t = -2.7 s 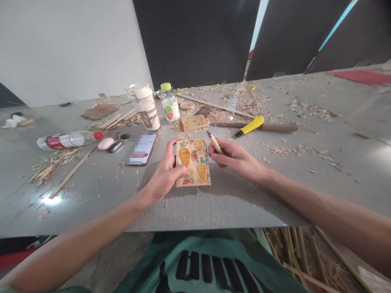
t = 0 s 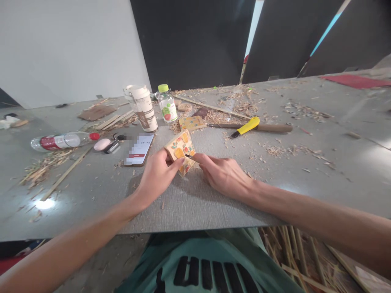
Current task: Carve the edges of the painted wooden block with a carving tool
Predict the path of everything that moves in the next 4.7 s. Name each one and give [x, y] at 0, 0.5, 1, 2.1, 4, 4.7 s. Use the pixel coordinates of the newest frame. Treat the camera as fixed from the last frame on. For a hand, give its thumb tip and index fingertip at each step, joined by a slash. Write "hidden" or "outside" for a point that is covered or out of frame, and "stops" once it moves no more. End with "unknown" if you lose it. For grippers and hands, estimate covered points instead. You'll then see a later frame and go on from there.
painted wooden block: [182, 151] [182, 152] [182, 152] [183, 152] [178, 150] [179, 143]
small wooden-handled carving tool: [195, 159] [196, 162] [195, 159] [195, 159] [195, 160] [214, 140]
left hand: [184, 158]/[180, 157] [183, 159]/[179, 157] [184, 158]/[180, 154] [183, 159]/[177, 162] [180, 156]/[179, 147] [175, 155]/[171, 157]
right hand: [206, 168]/[196, 162] [209, 171]/[196, 165] [202, 164]/[195, 160] [202, 165]/[194, 164] [202, 165]/[194, 164] [218, 141]/[214, 143]

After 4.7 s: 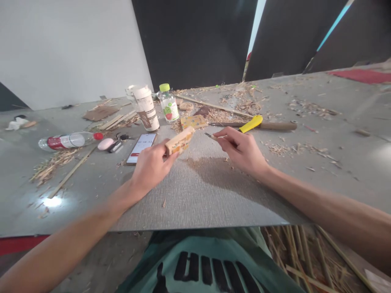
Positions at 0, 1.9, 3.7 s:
painted wooden block: [180, 142] [200, 165] hidden
small wooden-handled carving tool: [215, 138] [232, 122] [234, 121]
left hand: [176, 154]/[172, 155] [186, 167]/[192, 165] unknown
right hand: [219, 139]/[215, 141] [234, 120]/[230, 127] [232, 120]/[236, 129]

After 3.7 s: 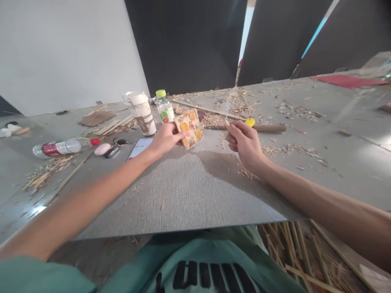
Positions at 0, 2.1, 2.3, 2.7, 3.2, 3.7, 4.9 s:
painted wooden block: hidden [194, 169] [193, 167] [173, 165] stops
small wooden-handled carving tool: [228, 125] hidden [223, 125] [196, 161] [193, 158] [193, 161] [189, 158]

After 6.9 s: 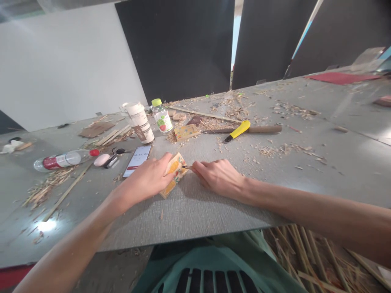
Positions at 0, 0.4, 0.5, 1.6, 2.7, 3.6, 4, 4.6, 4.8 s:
small wooden-handled carving tool: [190, 168] [190, 170] [190, 168] [188, 165] [200, 159] [190, 163] [203, 155] [205, 150] [202, 150]
left hand: [176, 170]/[169, 171] [176, 170]/[168, 169] [174, 170]/[168, 169] [176, 170]/[168, 169] [173, 170]/[167, 168] [176, 171]/[168, 170] [172, 170]/[167, 170] [174, 172]/[167, 169] [174, 172]/[170, 163]
right hand: [198, 172]/[199, 174] [200, 174]/[200, 175] [199, 173]/[200, 174] [195, 170]/[198, 172] [202, 162]/[207, 166] [194, 165]/[199, 167] [205, 156]/[209, 160] [207, 151]/[212, 155] [205, 151]/[210, 157]

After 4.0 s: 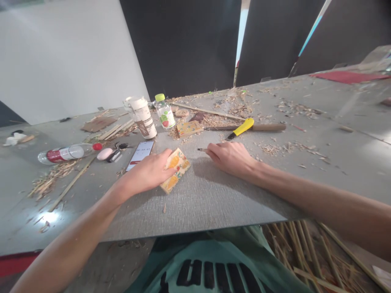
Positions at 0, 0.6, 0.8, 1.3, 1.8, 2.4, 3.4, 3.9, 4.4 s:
painted wooden block: [174, 170] [173, 170] [174, 170] [160, 151] [169, 163] [172, 165] stops
small wooden-handled carving tool: [206, 151] [208, 146] [205, 146] [212, 139] [196, 158] [194, 164] [194, 164] [196, 167] [199, 166]
left hand: [175, 165]/[170, 165] [178, 167]/[170, 164] [178, 167]/[174, 158] [165, 147]/[160, 125] [170, 150]/[172, 137] [176, 156]/[174, 141] stops
right hand: [208, 152]/[212, 156] [211, 147]/[215, 151] [208, 147]/[213, 153] [215, 139]/[222, 147] [200, 158]/[207, 164] [195, 165]/[203, 169] [198, 166]/[202, 168] [200, 170]/[204, 171] [202, 168]/[208, 170]

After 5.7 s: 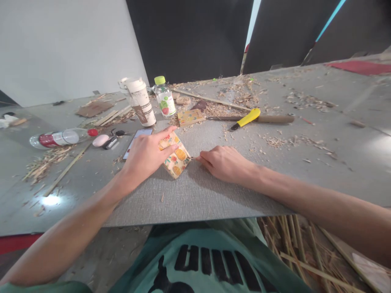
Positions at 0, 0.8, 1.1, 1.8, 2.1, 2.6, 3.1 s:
painted wooden block: [174, 155] [174, 155] [174, 155] [174, 156] [173, 154] [167, 137] [186, 144]
small wooden-handled carving tool: [197, 159] [198, 159] [197, 158] [198, 161] [200, 159] [207, 142] [212, 141]
left hand: [174, 145]/[174, 127] [175, 144]/[174, 127] [175, 144]/[174, 126] [175, 144]/[173, 127] [173, 143]/[173, 125] [160, 123]/[155, 107] [182, 146]/[167, 137]
right hand: [199, 158]/[209, 166] [200, 159]/[211, 165] [200, 159]/[210, 164] [199, 159]/[210, 163] [201, 158]/[211, 163] [210, 142]/[212, 150] [200, 147]/[195, 131]

